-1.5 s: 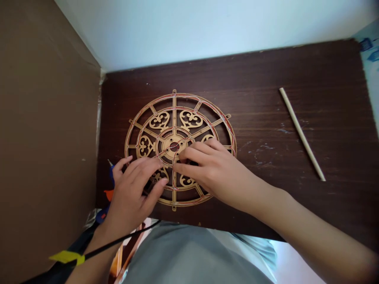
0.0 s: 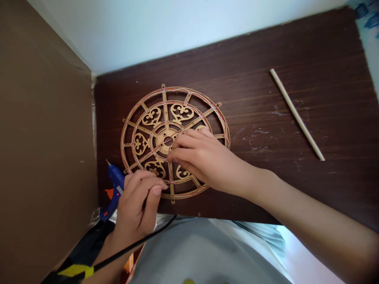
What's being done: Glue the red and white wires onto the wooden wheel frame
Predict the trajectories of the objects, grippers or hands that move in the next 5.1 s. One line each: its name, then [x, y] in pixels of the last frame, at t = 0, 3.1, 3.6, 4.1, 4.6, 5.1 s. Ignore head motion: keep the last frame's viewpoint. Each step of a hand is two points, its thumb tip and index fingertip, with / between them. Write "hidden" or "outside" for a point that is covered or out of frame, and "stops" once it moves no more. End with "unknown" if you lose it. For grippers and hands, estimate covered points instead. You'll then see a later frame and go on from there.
right hand: [174, 158]/[169, 162] [176, 161]/[177, 166] [177, 163]/[178, 167] [176, 163]/[180, 167] stops

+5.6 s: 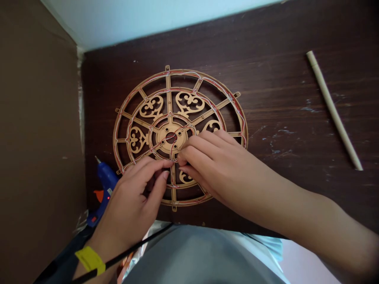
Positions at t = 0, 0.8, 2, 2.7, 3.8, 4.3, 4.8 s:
left hand: [163, 171]/[174, 167] [164, 172]/[173, 166] [164, 175]/[174, 165] [165, 179]/[175, 165] [158, 178]/[163, 175] [164, 186]/[169, 187] [160, 177]/[163, 165]
right hand: [183, 163]/[184, 169] [183, 164]/[185, 171] [197, 169]/[200, 179] [193, 176]/[179, 170] [184, 175]/[179, 176] [183, 175]/[182, 178] [183, 173]/[179, 175]

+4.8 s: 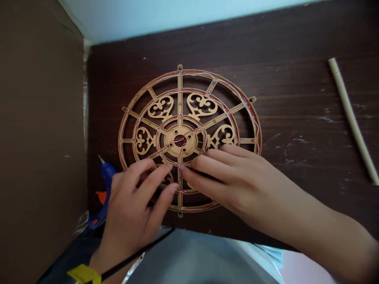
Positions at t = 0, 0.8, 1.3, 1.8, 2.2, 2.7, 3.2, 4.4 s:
red and white wires: [179, 158] [180, 157] [180, 158] [180, 158] [182, 159] [181, 158] [180, 158] [179, 191]
left hand: [167, 182]/[170, 169] [174, 185]/[178, 167] [177, 187]/[178, 167] [175, 188]/[178, 167] [177, 190]/[179, 168] [175, 186]/[179, 166] [157, 187]/[156, 198] [203, 283]/outside
right hand: [195, 180]/[187, 181] [191, 182]/[181, 177] [191, 184]/[180, 175] [196, 180]/[198, 187] [199, 174]/[198, 182] [192, 184]/[181, 176] [189, 185]/[181, 177] [229, 277]/[229, 279]

